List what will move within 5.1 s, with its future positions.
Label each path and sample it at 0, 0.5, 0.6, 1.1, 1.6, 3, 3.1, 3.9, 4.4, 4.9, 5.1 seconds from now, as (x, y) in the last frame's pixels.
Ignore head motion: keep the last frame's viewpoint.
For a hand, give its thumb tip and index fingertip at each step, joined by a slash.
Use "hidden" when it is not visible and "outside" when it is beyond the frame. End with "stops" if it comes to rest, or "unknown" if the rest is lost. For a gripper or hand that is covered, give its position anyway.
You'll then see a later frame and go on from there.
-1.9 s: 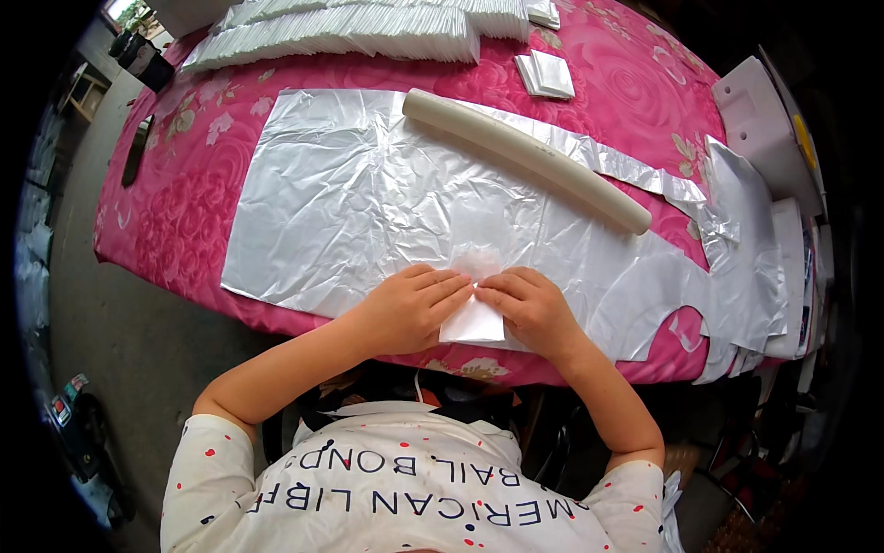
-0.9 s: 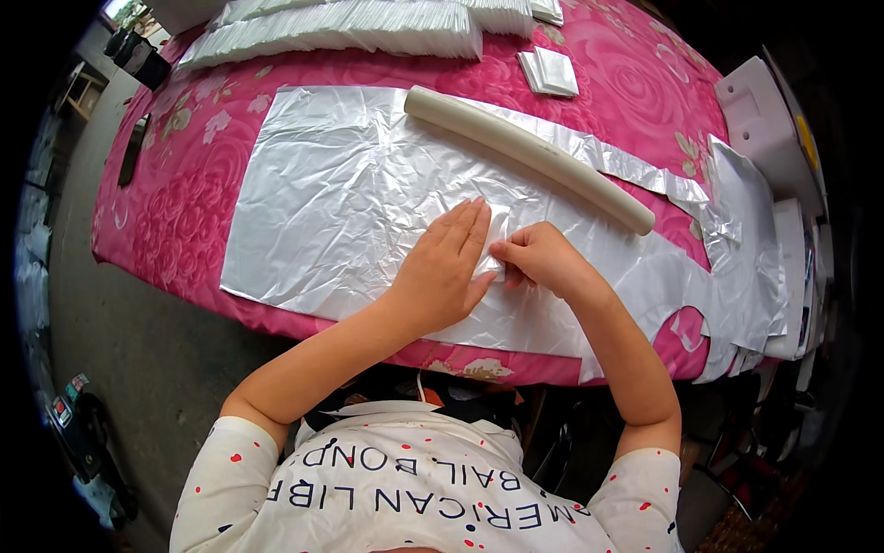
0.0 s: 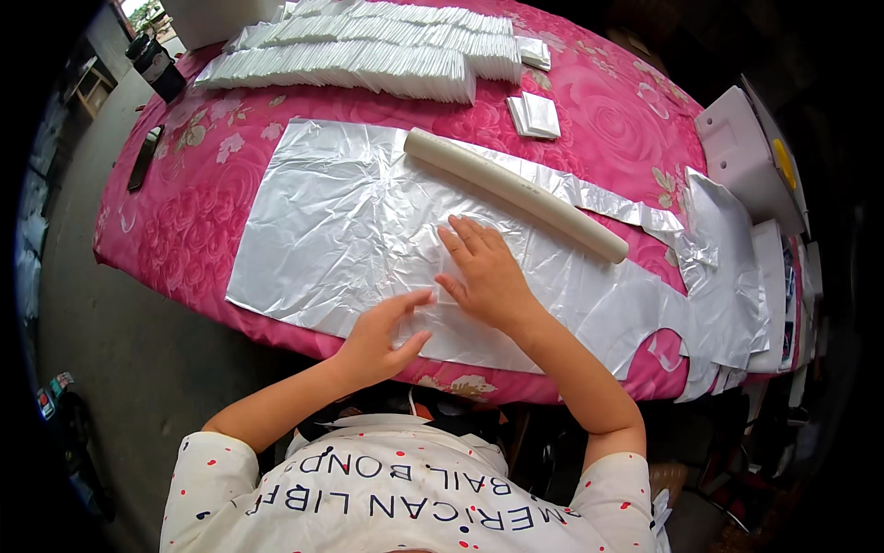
white plastic tube: (519, 191) (519, 191) (519, 191) (519, 191) (519, 191) (481, 305) (484, 306) (505, 305) (513, 308) stops
translucent white plastic apron: (450, 286) (343, 397) (362, 384) (544, 109) (558, 117) stops
translucent white plastic apron: (398, 232) (398, 232) (398, 232) (398, 232) (398, 232) (398, 232) (398, 232) (398, 232) (494, 256) (478, 263) (442, 261)
left hand: (427, 338)/(424, 295) (343, 387)/(350, 387) (352, 385)/(356, 377) (378, 378)/(386, 351) (249, 278)/(243, 251) (500, 330)/(506, 260) (507, 329)/(512, 259) (530, 350)/(540, 297) (536, 349)/(549, 300) (483, 300)/(482, 303) (358, 246)/(358, 252)
right hand: (437, 279)/(444, 234) (342, 396)/(332, 366) (374, 373)/(370, 356) (556, 120)/(563, 120) (476, 153)/(480, 117) (560, 353)/(582, 323) (577, 353)/(592, 329) (591, 330)/(608, 298) (687, 344)/(692, 341) (534, 358)/(548, 333) (578, 329)/(601, 306)

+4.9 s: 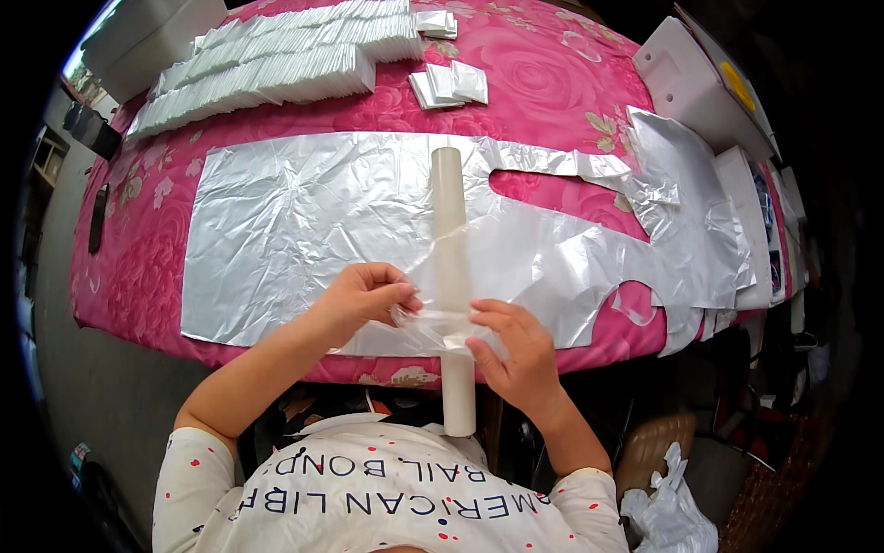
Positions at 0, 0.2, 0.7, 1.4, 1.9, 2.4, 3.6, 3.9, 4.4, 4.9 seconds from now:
white plastic tube: (453, 288) (453, 288) (459, 288) (468, 289) (468, 289) (468, 289) (468, 289) (469, 290) (417, 271) (269, 277)
translucent white plastic apron: (407, 249) (389, 252) (402, 255) (381, 247) (377, 247) (377, 246) (367, 240) (361, 239) (372, 245) (304, 245)
left hand: (407, 287)/(410, 291) (285, 257)/(288, 263) (363, 263)/(375, 226) (447, 298)/(449, 246) (443, 301)/(445, 247) unknown
right hand: (471, 340)/(481, 312) (529, 300)/(552, 271) (459, 388)/(489, 384) (530, 298)/(520, 281) (565, 275)/(565, 246) (579, 149)/(583, 148) (233, 330)/(218, 278) (446, 304)/(446, 254) (371, 336)/(359, 277) (276, 310)/(256, 269)

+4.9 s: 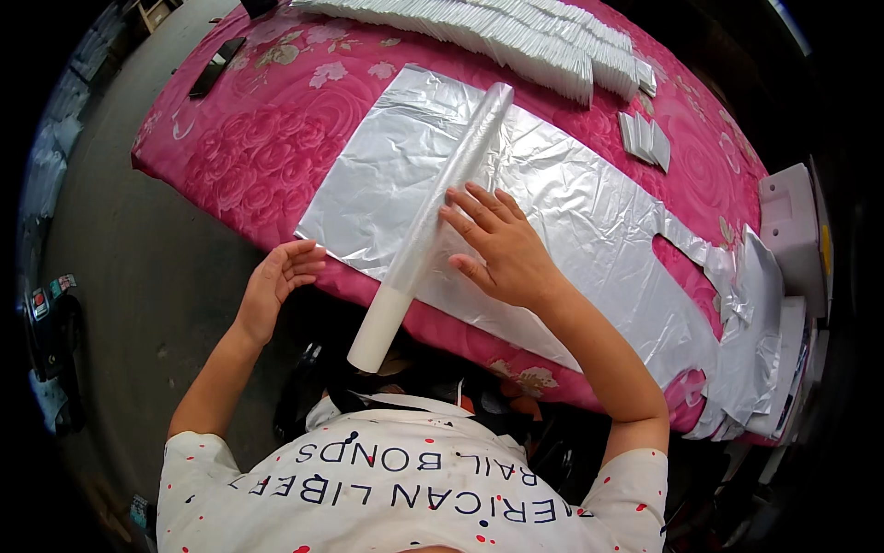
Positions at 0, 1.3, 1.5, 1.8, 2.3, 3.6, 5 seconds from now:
white plastic tube: (430, 221) (518, 220) (494, 243) (471, 297) (462, 311) (532, 288) (601, 204)
translucent white plastic apron: (432, 200) (557, 188) (544, 202) (519, 270) (509, 282) (567, 243) (540, 270)
left hand: (274, 245)/(314, 242) (456, 288)/(458, 298) (442, 305)/(444, 316) (417, 362)/(413, 356) (401, 369)/(404, 362) (493, 385)/(527, 329) (489, 378)/(527, 358)
right hand: (447, 261)/(441, 211) (496, 219)/(500, 205) (500, 223)/(500, 211) (616, 205)/(608, 201) (576, 231)/(575, 241) (610, 191)/(609, 188) (608, 229)/(607, 195)

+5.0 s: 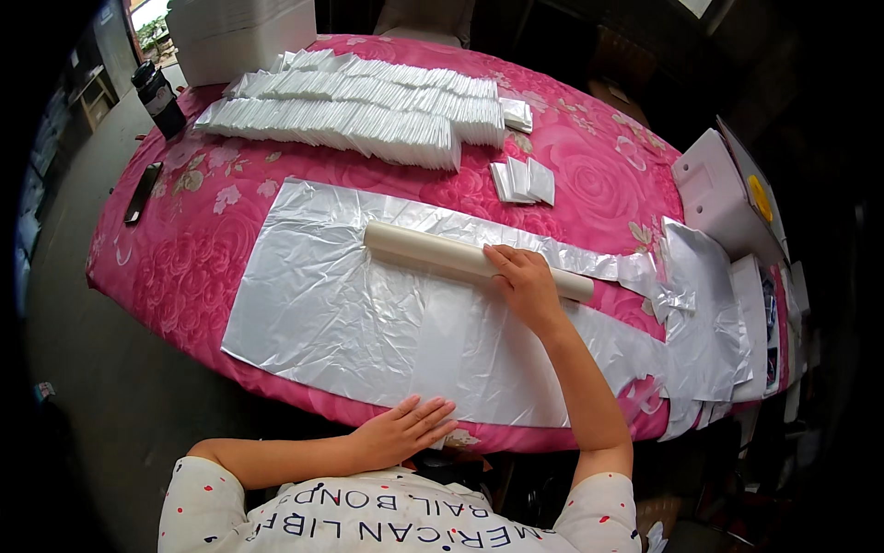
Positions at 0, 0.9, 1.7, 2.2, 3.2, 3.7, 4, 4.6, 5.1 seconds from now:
translucent white plastic apron: (443, 339) (433, 390) (445, 337) (450, 334) (441, 340) (443, 370) (443, 375) (442, 390) (453, 357)
left hand: (421, 446)/(452, 421) (416, 413)/(435, 371) (450, 399)/(446, 339) (428, 375)/(436, 345) (411, 376)/(429, 354) (424, 409)/(431, 402) (422, 414)/(435, 405) (413, 398)/(436, 384) (417, 376)/(431, 339)
right hand: (500, 282)/(487, 251) (457, 391)/(444, 371) (454, 353)/(466, 341) (461, 345)/(448, 321) (454, 365)/(449, 356) (463, 410)/(458, 402) (462, 410)/(458, 402) (464, 401)/(455, 386) (468, 374)/(465, 369)

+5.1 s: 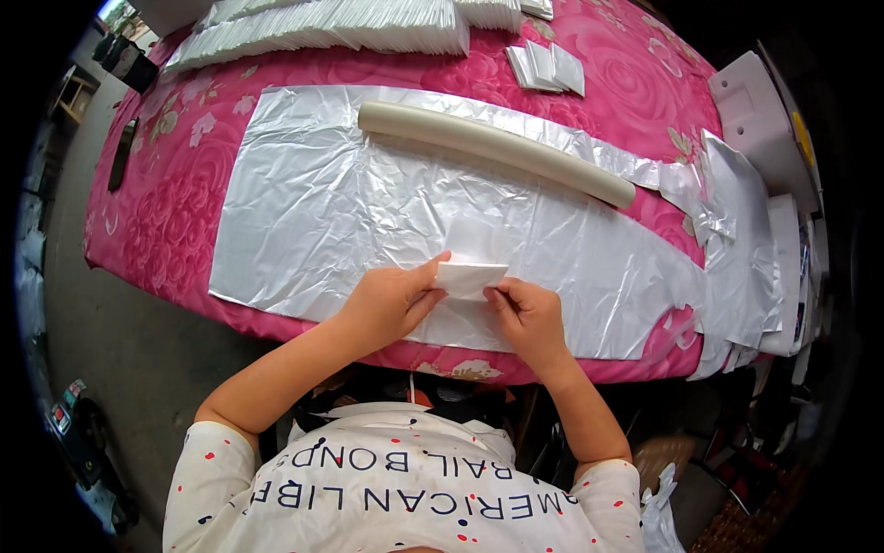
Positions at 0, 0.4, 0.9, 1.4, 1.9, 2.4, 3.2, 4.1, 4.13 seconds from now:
white plastic tube: (501, 145) (501, 145) (501, 145) (501, 145) (501, 145) (501, 145) (505, 196) (546, 264) (544, 265)
translucent white plastic apron: (471, 274) (468, 254) (483, 258) (463, 253) (329, 393) (533, 96) (588, 79) stops
translucent white plastic apron: (387, 207) (387, 207) (387, 207) (387, 207) (387, 207) (387, 207) (387, 207) (483, 228) (483, 229)
left hand: (429, 296)/(444, 251) (446, 261)/(439, 204) (492, 294)/(477, 214) (463, 305)/(439, 220) (338, 367)/(349, 364) (357, 358)/(359, 324) (410, 327)/(434, 271) (546, 321)/(563, 260) (546, 321)/(563, 261)
right hand: (490, 293)/(486, 287) (490, 259)/(490, 278) (489, 258)/(491, 278) (467, 261)/(475, 220) (325, 370)/(312, 318) (550, 113)/(550, 114) (556, 264)/(560, 225) (700, 307)/(704, 307) (700, 304)/(706, 303)

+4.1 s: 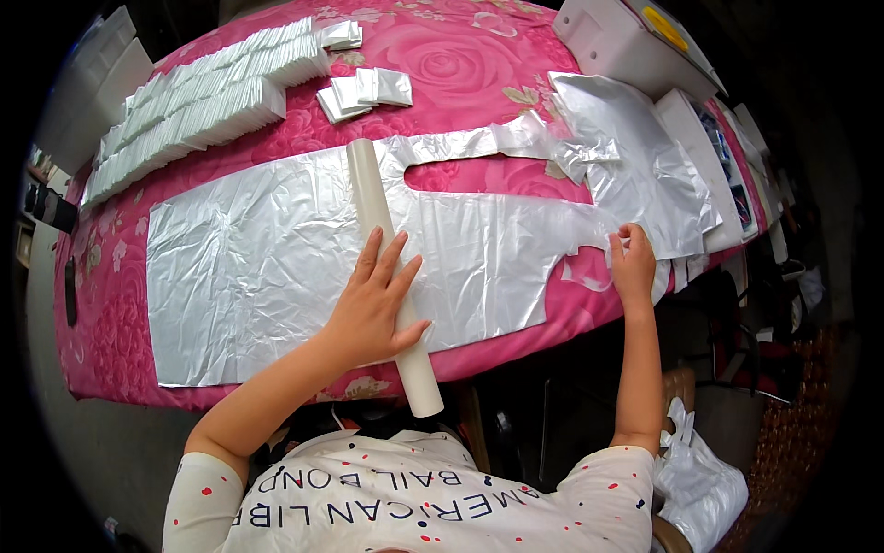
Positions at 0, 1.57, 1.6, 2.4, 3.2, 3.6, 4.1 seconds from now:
white plastic tube: (388, 274) (408, 276) (410, 275) (400, 276) stops
translucent white plastic apron: (338, 263) (330, 280) (328, 281) (315, 267) (303, 259) (309, 259) (268, 264)
left hand: (422, 323)/(415, 262) (204, 273)/(210, 253) (219, 271)/(227, 246) (390, 301)/(383, 251) (388, 304)/(382, 254) (399, 295)/(389, 250) (354, 222)/(364, 196)
right hand: (612, 241)/(620, 237) (422, 409)/(433, 401) (423, 409)/(433, 401) (393, 228)/(418, 267) (606, 84)/(592, 67) (190, 289)/(188, 262) (363, 283)/(350, 244)

